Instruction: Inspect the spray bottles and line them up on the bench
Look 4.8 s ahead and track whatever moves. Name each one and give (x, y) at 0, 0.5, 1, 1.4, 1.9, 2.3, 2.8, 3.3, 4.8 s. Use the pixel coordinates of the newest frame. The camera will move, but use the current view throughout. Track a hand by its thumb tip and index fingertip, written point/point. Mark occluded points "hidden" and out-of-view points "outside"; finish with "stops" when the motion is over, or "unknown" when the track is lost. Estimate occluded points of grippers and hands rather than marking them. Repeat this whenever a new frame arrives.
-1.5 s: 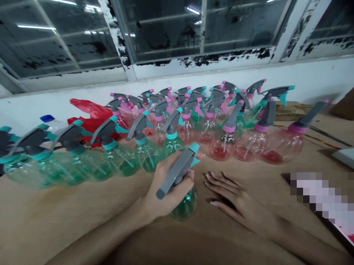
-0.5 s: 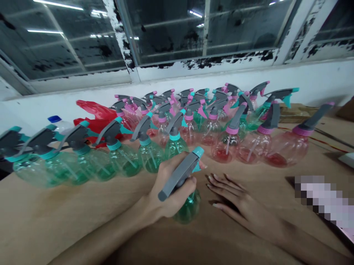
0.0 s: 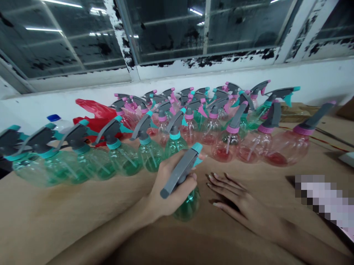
left hand: (193, 174)/(203, 166) (193, 174)/(203, 162) (193, 175)/(202, 165) (194, 177)/(205, 170) (194, 176)/(202, 171) (194, 175)/(205, 162) (194, 175)/(204, 163) (194, 177)/(202, 171) (204, 172)/(201, 155)

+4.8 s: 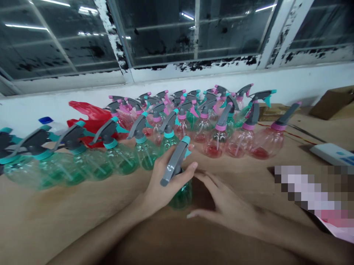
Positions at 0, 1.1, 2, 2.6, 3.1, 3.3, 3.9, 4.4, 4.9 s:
green spray bottle with grey and teal trigger: (179, 180) (198, 147) (195, 133) stops
pink spray bottle with grey and pink trigger: (218, 134) (218, 134) (218, 134) (219, 132) (223, 138) (230, 147) (211, 180) (197, 169) (199, 164)
left hand: (195, 164)/(192, 151) (188, 174)/(187, 166) (192, 181)/(196, 173) (191, 178)/(193, 169) (204, 162)/(204, 155) (219, 153)/(214, 140) (218, 167)/(227, 153) (200, 161)/(206, 155) (201, 158)/(208, 157)
right hand: (193, 215)/(190, 173) (192, 154)/(200, 142) (192, 145)/(201, 127) (215, 132)/(224, 121) (218, 138)/(225, 133) (223, 150)/(228, 143) (200, 201)/(205, 177) (217, 193)/(213, 170) (216, 196)/(214, 167)

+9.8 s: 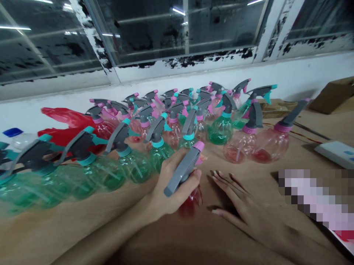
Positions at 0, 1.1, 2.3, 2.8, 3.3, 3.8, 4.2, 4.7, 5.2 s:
pink spray bottle with grey and pink trigger: (188, 186) (187, 188) (186, 189) (187, 188) (187, 189) (186, 190) (187, 188) (188, 189) (205, 187)
left hand: (198, 171)/(201, 168) (199, 172)/(203, 168) (199, 176)/(206, 170) (199, 175)/(207, 168) (199, 175)/(201, 176) (196, 177)/(202, 175) (197, 173)/(204, 168) (197, 172)/(204, 166) (211, 169)/(217, 164)
right hand: (218, 209)/(215, 178) (217, 210)/(212, 180) (218, 210)/(212, 180) (218, 210)/(212, 180) (218, 210)/(212, 180) (218, 211)/(212, 181) (218, 210)/(212, 180) (218, 213)/(212, 179) (221, 224)/(213, 179)

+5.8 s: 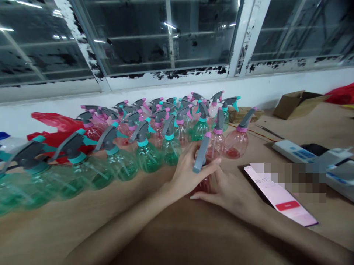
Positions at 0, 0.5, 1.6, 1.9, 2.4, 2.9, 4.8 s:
pink spray bottle with grey and pink trigger: (202, 169) (199, 154) (193, 138) stops
pink spray bottle with grey and pink trigger: (217, 138) (217, 138) (217, 138) (217, 138) (215, 136) (217, 159) hidden
left hand: (218, 162)/(211, 145) (180, 191)/(180, 172) (178, 203)/(183, 185) (179, 199)/(184, 183) (198, 183)/(203, 172) (214, 168)/(207, 153) unknown
right hand: (195, 194)/(199, 164) (195, 169)/(201, 150) (198, 153)/(206, 138) (222, 145)/(226, 137) (215, 139)/(219, 130) (218, 165)/(222, 154) (192, 202)/(190, 181)

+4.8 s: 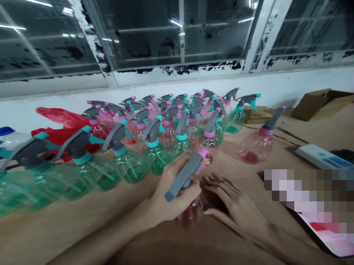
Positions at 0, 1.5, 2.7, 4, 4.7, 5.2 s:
right hand: (207, 212)/(204, 187) (212, 214)/(204, 186) (212, 214)/(203, 187) (212, 218)/(204, 186) stops

